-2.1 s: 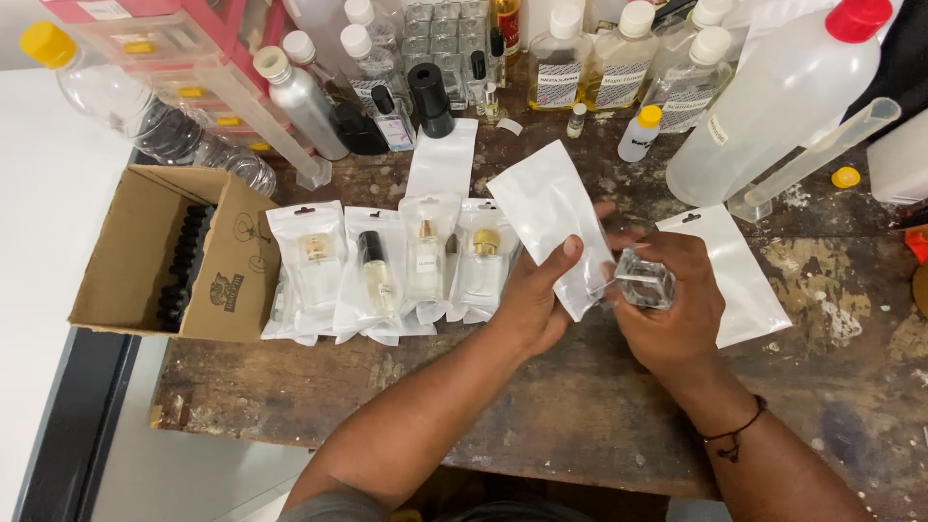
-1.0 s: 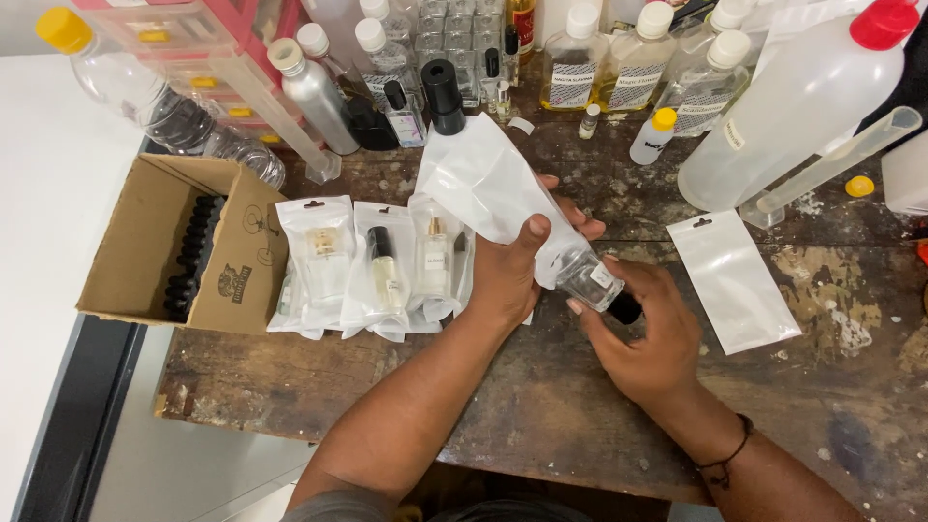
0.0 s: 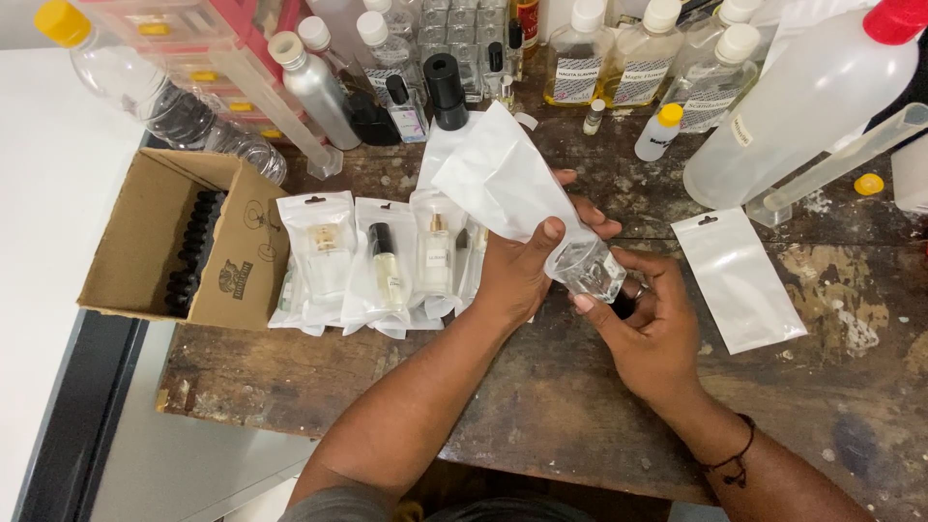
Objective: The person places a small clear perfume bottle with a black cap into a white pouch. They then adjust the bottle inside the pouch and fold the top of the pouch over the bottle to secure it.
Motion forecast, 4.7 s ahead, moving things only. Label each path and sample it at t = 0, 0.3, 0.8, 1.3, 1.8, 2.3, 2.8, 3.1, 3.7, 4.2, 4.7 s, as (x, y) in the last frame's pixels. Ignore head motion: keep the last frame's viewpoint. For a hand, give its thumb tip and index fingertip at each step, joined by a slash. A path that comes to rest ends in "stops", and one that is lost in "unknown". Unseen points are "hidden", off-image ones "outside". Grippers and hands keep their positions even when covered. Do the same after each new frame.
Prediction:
clear perfume bottle with black cap: (596, 276) (595, 277) (599, 274) (602, 273) (609, 274) (612, 272) (611, 270) (619, 273) (624, 284) (618, 288) (624, 295)
white plastic pouch: (509, 191) (511, 192) (514, 193) (524, 197) (542, 198) (537, 205) (556, 197) (568, 192) (549, 197) (551, 197) (566, 213)
left hand: (563, 219)/(575, 177) (560, 215)/(578, 180) (560, 217)/(583, 195) (593, 230)/(589, 211) (630, 238)/(607, 242) (627, 262)/(616, 228) (640, 275)/(630, 266) (646, 254)/(637, 252) (580, 227)/(584, 206) (581, 227)/(581, 204) (579, 235)/(578, 207)
right hand: (598, 299)/(630, 263) (587, 297)/(618, 259) (599, 293)/(625, 255) (604, 294)/(633, 236) (604, 295)/(642, 229) (603, 291)/(644, 230) (613, 294)/(631, 255) (618, 297)/(648, 261) (608, 303)/(647, 271) (605, 314)/(630, 269) (619, 320)/(643, 277)

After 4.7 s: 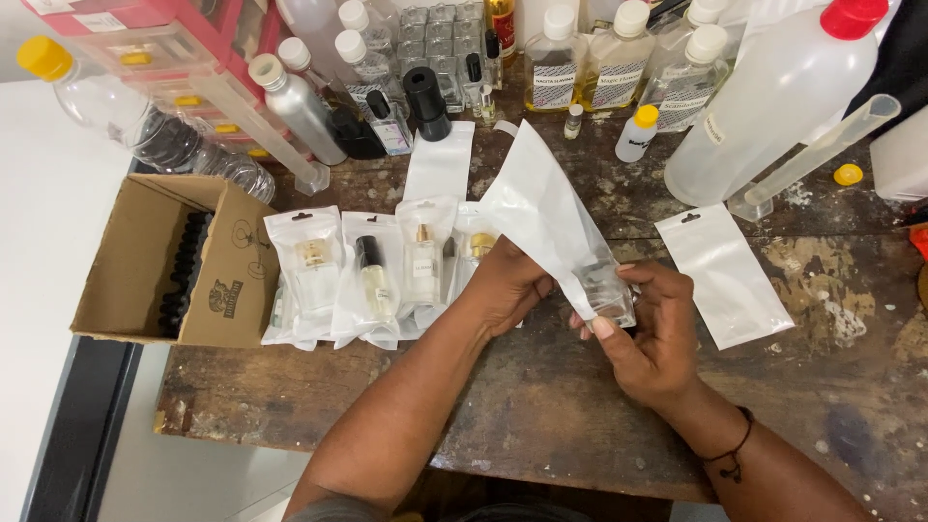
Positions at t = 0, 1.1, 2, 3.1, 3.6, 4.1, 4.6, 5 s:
clear perfume bottle with black cap: (606, 296) (625, 281) (624, 283) (637, 289) stops
white plastic pouch: (548, 218) (568, 206) (599, 197) (625, 186) (593, 202) stops
left hand: (561, 238)/(559, 210) (595, 265)/(586, 209) (613, 291)/(593, 246) (615, 270)/(604, 256) (609, 282)/(597, 254) (612, 280)/(599, 263) stops
right hand: (602, 321)/(624, 277) (624, 294)/(643, 252) (623, 295)/(643, 269) (652, 277)/(661, 250) (644, 279)/(644, 248) stops

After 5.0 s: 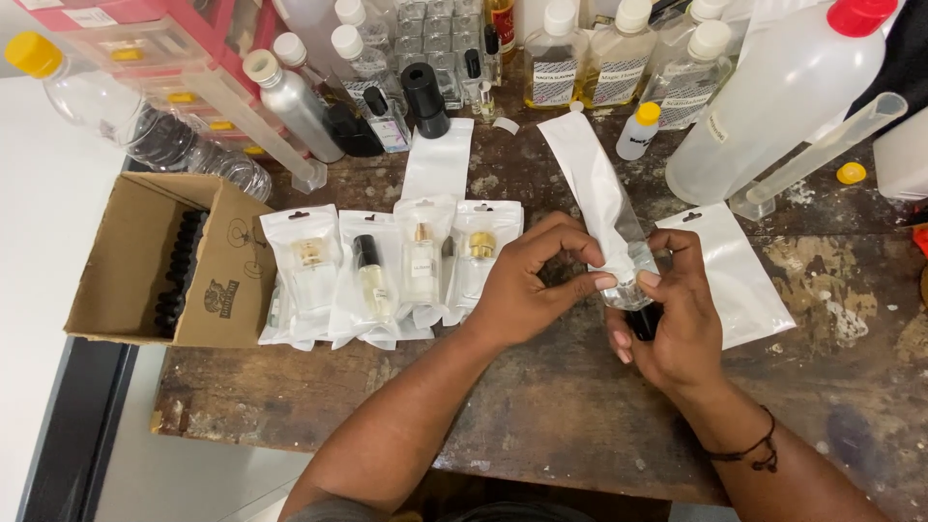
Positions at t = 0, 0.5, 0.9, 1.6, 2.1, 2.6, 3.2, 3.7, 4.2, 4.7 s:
clear perfume bottle with black cap: (632, 290) (634, 289) (644, 283) (634, 274) (598, 264) (589, 251) (534, 268) (548, 263) (562, 269) (592, 250)
white plastic pouch: (596, 197) (603, 181) (615, 172) (618, 181) (557, 181) (544, 180) (504, 184) (537, 181) (566, 195) (596, 212)
left hand: (612, 275)/(602, 262) (617, 284)/(597, 258) (634, 292)/(606, 287) (614, 278)/(599, 242) (588, 246)/(568, 229) (590, 275)/(575, 216) (543, 222)/(551, 184) (582, 250)/(576, 228) (595, 265)/(592, 258) (616, 305)/(626, 276)
right hand: (645, 275)/(649, 248) (656, 273)/(648, 245) (669, 266)/(661, 239) (654, 263)/(666, 237) (599, 292)/(631, 236) (596, 289)/(645, 234) (562, 312)/(583, 267) (567, 304)/(585, 260) (560, 313)/(607, 238) (599, 306)/(631, 232)

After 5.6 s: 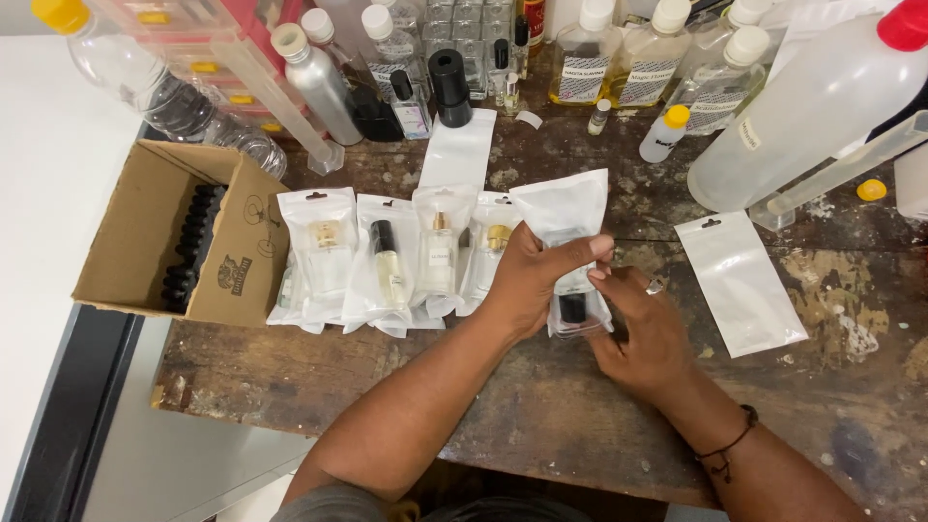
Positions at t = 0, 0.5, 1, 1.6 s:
clear perfume bottle with black cap: (570, 270) (585, 255) (602, 230) (632, 300)
white plastic pouch: (567, 249) (586, 263) (640, 236) (648, 268)
left hand: (605, 248)/(598, 236) (627, 263)/(612, 236) (602, 243)/(591, 195) (647, 281)/(625, 253)
right hand: (590, 314)/(592, 277) (601, 303)/(615, 282) (763, 231)/(765, 221) (667, 251)/(681, 295)

